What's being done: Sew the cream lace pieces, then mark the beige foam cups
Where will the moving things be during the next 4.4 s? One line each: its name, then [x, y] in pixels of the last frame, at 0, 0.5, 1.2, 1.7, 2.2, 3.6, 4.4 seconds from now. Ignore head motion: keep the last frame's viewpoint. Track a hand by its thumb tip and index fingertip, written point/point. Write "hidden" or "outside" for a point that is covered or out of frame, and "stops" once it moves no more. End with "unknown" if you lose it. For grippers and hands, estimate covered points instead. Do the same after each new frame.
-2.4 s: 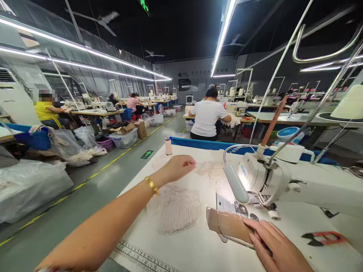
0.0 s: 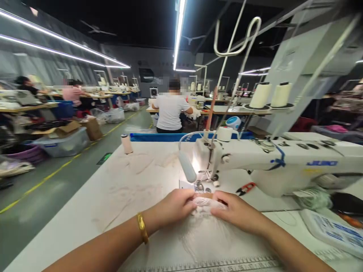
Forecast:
cream lace piece: [205, 227] [206, 221] [197, 227] [191, 225] [191, 221] [193, 224] [192, 227]
left hand: [196, 207]/[190, 209] [192, 213]/[195, 210] [194, 207]/[196, 196] [194, 203]/[187, 201] [196, 200]/[199, 204] [197, 206]/[201, 210] [185, 201]/[189, 193]
right hand: [213, 211]/[217, 213] [212, 195]/[211, 194] [218, 237]/[211, 231] [202, 240]/[201, 245] [200, 238]/[202, 245] [204, 241]/[205, 247] [201, 207]/[196, 206]

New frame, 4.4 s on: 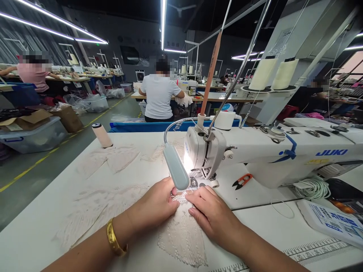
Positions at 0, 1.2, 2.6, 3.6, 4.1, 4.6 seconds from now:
cream lace piece: [183, 233] [186, 232] [186, 215] [188, 209] [186, 207] [188, 205]
left hand: [174, 203]/[179, 192] [179, 204]/[181, 214] unknown
right hand: [193, 208]/[187, 208] [197, 247]/[202, 253] [198, 206]/[192, 207] [198, 207]/[194, 213] [197, 212]/[190, 216] [199, 209]/[194, 215]

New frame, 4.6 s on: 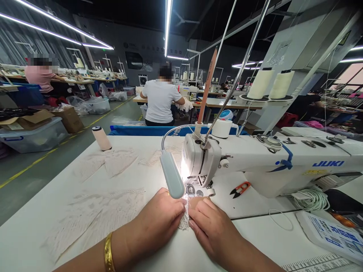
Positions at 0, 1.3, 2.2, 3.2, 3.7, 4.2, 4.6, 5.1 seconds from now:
cream lace piece: [184, 213] [186, 204] [184, 201] [184, 198] [184, 194] [185, 195] [157, 192] [157, 192]
cream lace piece: [118, 212] [118, 212] [118, 212] [118, 212] [118, 212] [118, 212] [118, 212] [121, 231]
left hand: [182, 210]/[180, 223] [177, 209]/[181, 219] [176, 207]/[178, 218] [178, 207]/[184, 214] [180, 197]/[182, 207] [181, 194]/[183, 204] [139, 171]/[145, 172] [118, 226]/[116, 231]
right hand: [195, 217]/[190, 224] [199, 216]/[198, 229] [198, 211]/[187, 209] [199, 211]/[186, 207] [198, 206]/[189, 198] [200, 206]/[192, 194] [199, 214]/[194, 201] [191, 223]/[181, 215]

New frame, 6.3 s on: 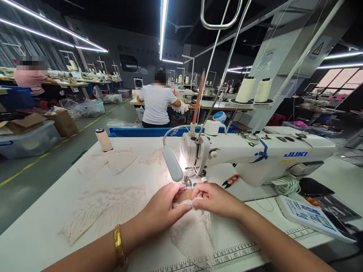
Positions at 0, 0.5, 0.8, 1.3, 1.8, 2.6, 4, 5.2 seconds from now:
cream lace piece: [192, 229] [191, 213] [190, 219] [185, 223] [182, 221] [183, 223] [186, 224] [187, 227]
left hand: [188, 204]/[184, 200] [175, 202]/[181, 200] [188, 205]/[185, 209] [180, 200]/[178, 198] [185, 195]/[186, 204] [184, 197]/[189, 199] [177, 200]/[178, 211] [186, 207]/[184, 210]
right hand: [194, 206]/[195, 203] [202, 186]/[204, 190] [201, 187]/[201, 192] [201, 231]/[196, 228] [196, 236]/[200, 244] [197, 245]/[204, 254] [196, 201]/[188, 202] [196, 218]/[193, 221]

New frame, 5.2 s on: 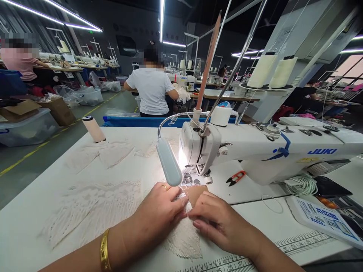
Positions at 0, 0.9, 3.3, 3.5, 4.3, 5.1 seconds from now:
cream lace piece: [185, 232] [180, 210] [182, 199] [182, 197] [182, 190] [181, 188]
left hand: [184, 207]/[182, 210] [177, 193]/[180, 190] unknown
right hand: [195, 223]/[191, 225] [192, 206]/[190, 210] [195, 205]/[187, 210] [196, 203]/[186, 207] [199, 202]/[189, 207] [197, 204]/[185, 204]

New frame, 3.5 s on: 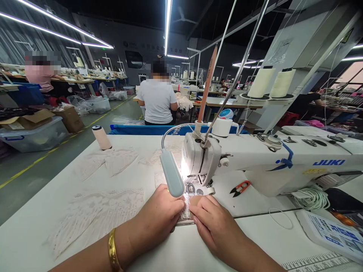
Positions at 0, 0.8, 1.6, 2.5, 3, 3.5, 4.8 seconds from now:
cream lace piece: [185, 208] [185, 200] [184, 198] [174, 189] [171, 189] [162, 187] [162, 187]
cream lace piece: [118, 212] [118, 212] [118, 212] [118, 212] [118, 212] [118, 212] [115, 237]
left hand: [180, 204]/[181, 218] [177, 206]/[185, 215] [181, 213]/[185, 221] [182, 193]/[180, 207] [178, 175]/[178, 180] [179, 148]/[176, 141] [121, 225]/[124, 220]
right hand: [199, 214]/[189, 218] [203, 214]/[193, 219] [200, 215]/[188, 216] [198, 198]/[191, 191] [197, 206]/[192, 196] [197, 209]/[190, 204] [154, 231]/[150, 231]

